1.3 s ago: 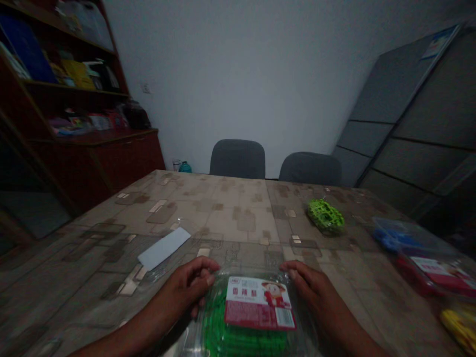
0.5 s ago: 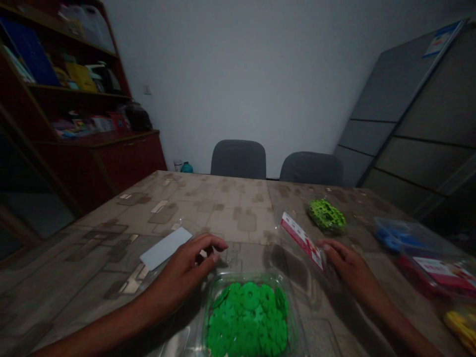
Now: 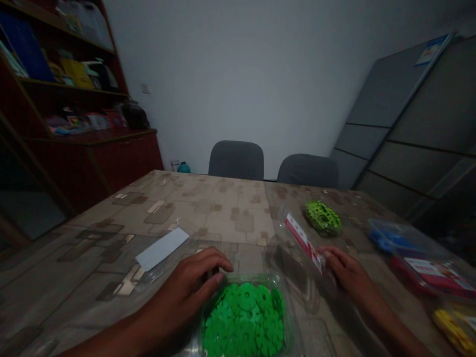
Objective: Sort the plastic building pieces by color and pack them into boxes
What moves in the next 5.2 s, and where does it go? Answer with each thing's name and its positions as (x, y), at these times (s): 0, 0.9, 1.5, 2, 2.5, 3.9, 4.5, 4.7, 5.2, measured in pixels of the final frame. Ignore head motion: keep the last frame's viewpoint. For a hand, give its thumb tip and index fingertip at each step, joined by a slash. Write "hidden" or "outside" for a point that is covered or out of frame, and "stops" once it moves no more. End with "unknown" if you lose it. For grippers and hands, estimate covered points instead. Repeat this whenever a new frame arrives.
clear plastic lid with red and white label: (305, 244) (329, 209) (324, 209) (328, 211) (292, 243) (242, 314) (238, 320) stops
clear box of dark green building pieces: (245, 319) (245, 319) (245, 319) (245, 319) (245, 319) (240, 330) (243, 334) (248, 335) (251, 335)
left hand: (224, 272)/(232, 277) (216, 279)/(227, 290) (215, 279)/(225, 290) (212, 276)/(221, 286) (197, 268)/(203, 261) (208, 303)/(214, 282) (217, 276)/(211, 290) (217, 281)/(212, 292) (218, 288)/(209, 291)
right hand: (323, 251)/(317, 255) (345, 221)/(350, 222) (340, 221)/(345, 221) (341, 218)/(345, 216) (313, 237)/(305, 241) (268, 266)/(264, 281) (267, 266)/(271, 288) (269, 266)/(272, 288) (269, 266)/(277, 288)

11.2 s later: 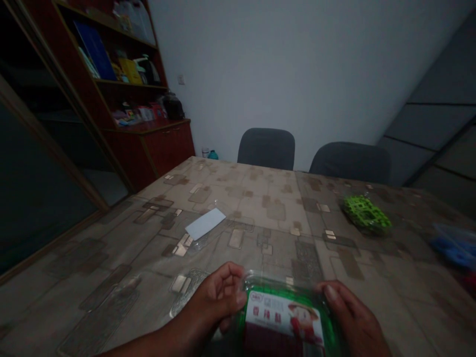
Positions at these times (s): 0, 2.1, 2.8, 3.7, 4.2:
clear plastic lid with red and white label: (284, 324) (284, 338) (287, 340) (287, 343) (278, 338)
clear box of dark green building pieces: (286, 333) (286, 349) (289, 356) outside (283, 355)
left hand: (250, 293)/(245, 285) (262, 281)/(257, 292) (258, 277)/(259, 292) (256, 290)/(252, 293) (250, 278)/(249, 282)
right hand: (325, 283)/(317, 302) (323, 287)/(301, 289) (320, 297)/(302, 289) (323, 292)/(302, 296) (327, 287)/(306, 300)

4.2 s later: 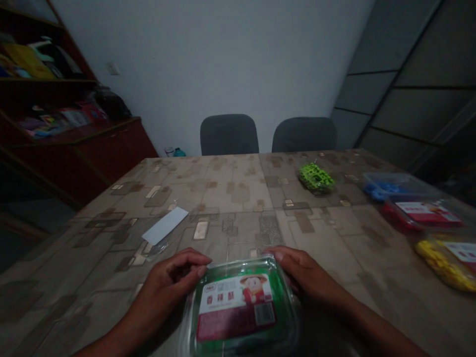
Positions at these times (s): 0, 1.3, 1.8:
clear plastic lid with red and white label: (236, 305) (233, 288) (232, 298)
clear box of dark green building pieces: (239, 317) (236, 301) (234, 307)
left hand: (208, 263)/(210, 268) (207, 253)/(207, 254) (200, 266)/(198, 274)
right hand: (271, 249)/(263, 265) (264, 247)/(255, 258) (262, 253)/(252, 261)

